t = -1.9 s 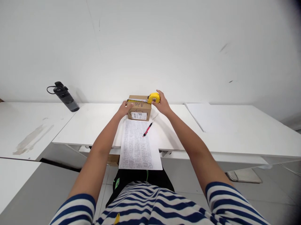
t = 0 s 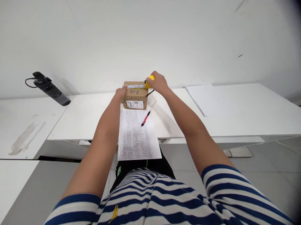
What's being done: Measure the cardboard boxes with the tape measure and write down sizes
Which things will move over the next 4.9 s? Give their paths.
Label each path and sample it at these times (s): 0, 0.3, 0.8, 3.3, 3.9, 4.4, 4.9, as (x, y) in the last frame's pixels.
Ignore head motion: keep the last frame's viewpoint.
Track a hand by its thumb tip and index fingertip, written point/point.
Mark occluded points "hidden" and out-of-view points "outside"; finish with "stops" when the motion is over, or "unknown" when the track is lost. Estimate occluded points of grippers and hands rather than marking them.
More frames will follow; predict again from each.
yellow tape measure: (150, 81) (150, 81) (155, 85) hidden (157, 83) stops
red and black pen: (146, 118) (146, 118) (146, 118) (153, 116) stops
right hand: (146, 79)/(149, 79) (148, 78)/(150, 79) (152, 80)/(154, 82) (144, 115)/(148, 121) (146, 114)/(149, 120) stops

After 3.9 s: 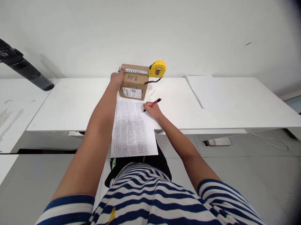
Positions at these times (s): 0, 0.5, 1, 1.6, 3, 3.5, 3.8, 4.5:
small cardboard box: (134, 82) (134, 82) (134, 82) (134, 83) (126, 81) (121, 80) (117, 86) (118, 78)
yellow tape measure: (158, 69) (157, 69) (158, 69) (157, 69) (172, 105) (156, 60) (154, 61) (141, 60)
left hand: (125, 65)/(122, 73) (125, 65)/(123, 74) (125, 64)/(124, 73) (125, 65)/(123, 74) (112, 73)/(114, 81) (98, 84)/(102, 86) (94, 85)/(101, 86) (111, 87)/(101, 74)
right hand: (143, 104)/(147, 111) (144, 104)/(148, 110) (144, 104)/(148, 110) (145, 104)/(151, 109) (171, 105)/(175, 105) (158, 57)/(159, 57) (168, 43)/(158, 55) (148, 47)/(146, 55)

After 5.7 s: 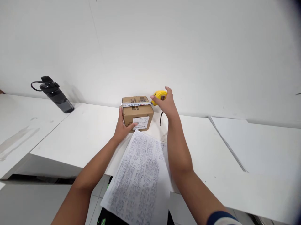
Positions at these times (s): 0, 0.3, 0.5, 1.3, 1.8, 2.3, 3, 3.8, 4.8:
small cardboard box: (137, 113) (137, 114) (136, 113) (138, 113) (138, 113) (134, 113) (128, 111) (129, 112) (131, 105)
yellow tape measure: (159, 97) (159, 96) (159, 95) (161, 97) (159, 97) (165, 92) (142, 102) (142, 104) (235, 104)

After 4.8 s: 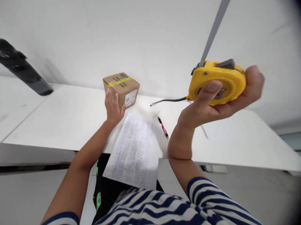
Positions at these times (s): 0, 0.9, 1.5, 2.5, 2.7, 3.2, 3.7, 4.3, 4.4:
yellow tape measure: (217, 83) (177, 112) (179, 114) stops
red and black pen: (163, 128) (163, 128) (152, 120) (167, 125) (166, 124) (165, 127) (163, 128) (165, 130) (167, 131)
handwritten sheet of paper: (135, 151) (137, 142) (136, 141) (139, 144) stops
left hand: (128, 108)/(120, 93) (138, 121)/(133, 105) (137, 120)/(134, 110) (142, 122)/(141, 114) (142, 122)/(142, 114) unknown
right hand: (210, 85)/(254, 54) (173, 113)/(185, 105) (156, 123)/(153, 117) (154, 117)/(154, 125) (153, 118)/(156, 126) (154, 121)/(156, 127) stops

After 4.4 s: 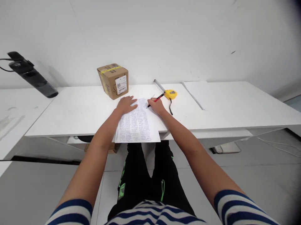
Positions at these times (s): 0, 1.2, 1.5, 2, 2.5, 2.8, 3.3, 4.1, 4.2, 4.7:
small cardboard box: (113, 81) (113, 81) (113, 81) (113, 81) (114, 81) (115, 81) (116, 82) (119, 83) (126, 84) (134, 83)
yellow tape measure: (171, 94) (171, 94) (171, 94) (169, 94) (157, 94) (141, 67) (123, 69) (139, 58) (139, 60) (150, 65)
red and black pen: (156, 100) (159, 100) (156, 102) (138, 100) stops
left hand: (138, 105)/(137, 100) (137, 105)/(136, 100) (134, 102)/(133, 100) (118, 92)/(115, 93) unknown
right hand: (148, 101)/(151, 105) (150, 101)/(153, 105) (150, 98)/(148, 100) (173, 94)/(178, 95) (158, 95)/(162, 92) (140, 73)/(148, 63) (121, 71)/(123, 62) (142, 57)/(142, 47) (143, 57)/(142, 49) (155, 63)/(154, 57)

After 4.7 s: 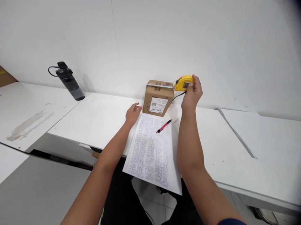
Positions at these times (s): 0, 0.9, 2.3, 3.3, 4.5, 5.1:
small cardboard box: (158, 98) (160, 95) (141, 103) (147, 104) stops
yellow tape measure: (184, 83) hidden (152, 91) (172, 104) (169, 104) (168, 103)
left hand: (140, 107)/(139, 104) (172, 106)/(169, 91) (129, 93)/(129, 89) (136, 91)/(137, 90) (138, 92)/(141, 91) (139, 91)/(141, 91)

